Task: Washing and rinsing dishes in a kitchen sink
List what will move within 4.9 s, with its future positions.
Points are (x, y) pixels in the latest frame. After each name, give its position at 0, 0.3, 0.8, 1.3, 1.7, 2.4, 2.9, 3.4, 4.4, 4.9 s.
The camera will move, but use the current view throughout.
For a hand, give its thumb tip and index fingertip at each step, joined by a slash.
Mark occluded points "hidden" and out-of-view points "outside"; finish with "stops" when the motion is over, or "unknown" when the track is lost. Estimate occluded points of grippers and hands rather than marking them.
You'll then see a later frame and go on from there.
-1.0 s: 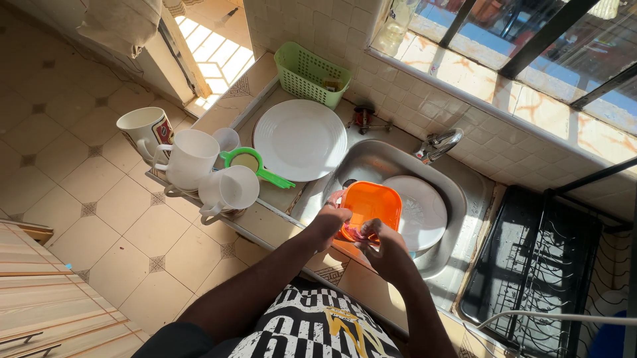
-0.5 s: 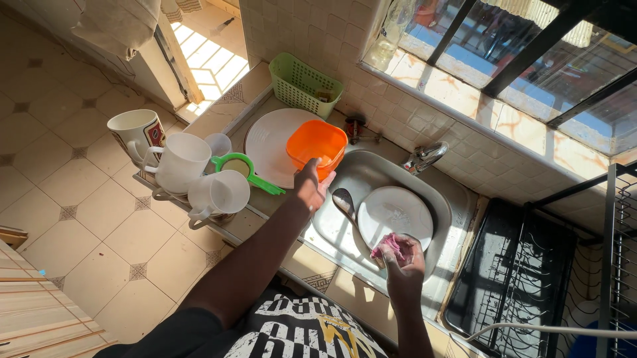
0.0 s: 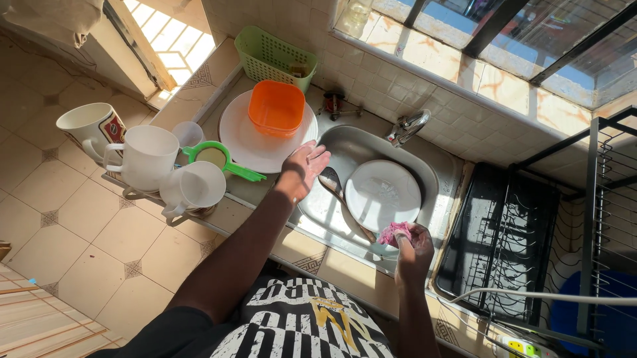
pink dish cloth: (394, 234) (398, 231) (390, 237) (389, 230) (392, 235) (391, 233) (396, 232) (395, 250) (403, 237) (391, 228)
white plate: (383, 196) (383, 196) (383, 196) (385, 194) (385, 195) (385, 198) (389, 197) (375, 201) (357, 183) (363, 191)
left hand: (310, 147)/(315, 145) (335, 196)/(339, 196) (351, 224)/(352, 217) (346, 217)/(350, 212) (347, 217)/(350, 213) (347, 216)/(351, 215) (344, 211)/(345, 206) (340, 203)/(341, 199) (333, 201)/(323, 178) (343, 210)/(338, 180)
right hand: (399, 232)/(406, 227) (410, 225)/(408, 225) (394, 224)/(390, 230) (397, 214)/(390, 227) (397, 220)/(391, 228) (397, 221)/(392, 226) (403, 220)/(404, 221) (395, 232)/(398, 236) (405, 227)/(407, 224) (397, 230)/(404, 217)

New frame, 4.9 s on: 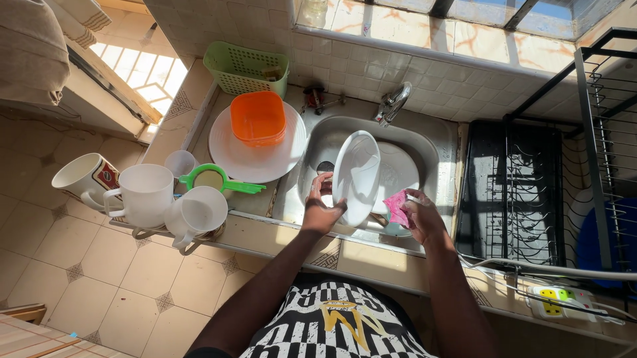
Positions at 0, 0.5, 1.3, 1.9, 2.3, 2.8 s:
pink dish cloth: (397, 207) (409, 163) (346, 187) (355, 177) (378, 188) (366, 202)
white plate: (356, 178) (355, 178) (369, 189) (369, 193) (368, 189) (365, 187)
left hand: (345, 201)/(333, 173) (335, 196)/(313, 183) (332, 211)/(334, 207) (338, 207)/(330, 185) (341, 205)/(333, 187) (334, 203)/(328, 179)
right hand: (403, 207)/(408, 193) (407, 173)/(413, 156) (349, 189)/(354, 180) (356, 186)/(360, 178) (378, 193)/(380, 191) (365, 201)/(373, 204)

